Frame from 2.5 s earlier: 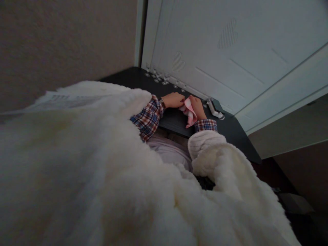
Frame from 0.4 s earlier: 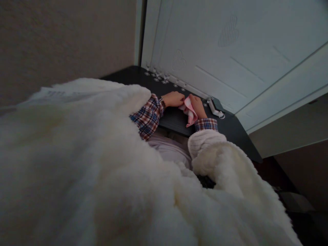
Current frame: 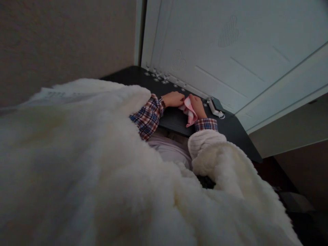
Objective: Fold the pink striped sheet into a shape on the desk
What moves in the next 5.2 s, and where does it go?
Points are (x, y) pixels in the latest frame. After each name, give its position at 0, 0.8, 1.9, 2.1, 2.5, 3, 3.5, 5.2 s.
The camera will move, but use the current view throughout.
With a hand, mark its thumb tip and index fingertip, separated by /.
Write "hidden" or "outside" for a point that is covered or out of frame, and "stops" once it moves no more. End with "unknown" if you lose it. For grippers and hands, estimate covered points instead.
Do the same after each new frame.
left hand: (183, 102)/(183, 103) (183, 102)/(182, 103) (182, 102)/(182, 103) (182, 103)/(182, 103) (182, 103)/(182, 103) (182, 103)/(182, 103) (183, 103)/(182, 104) (189, 95)/(186, 98)

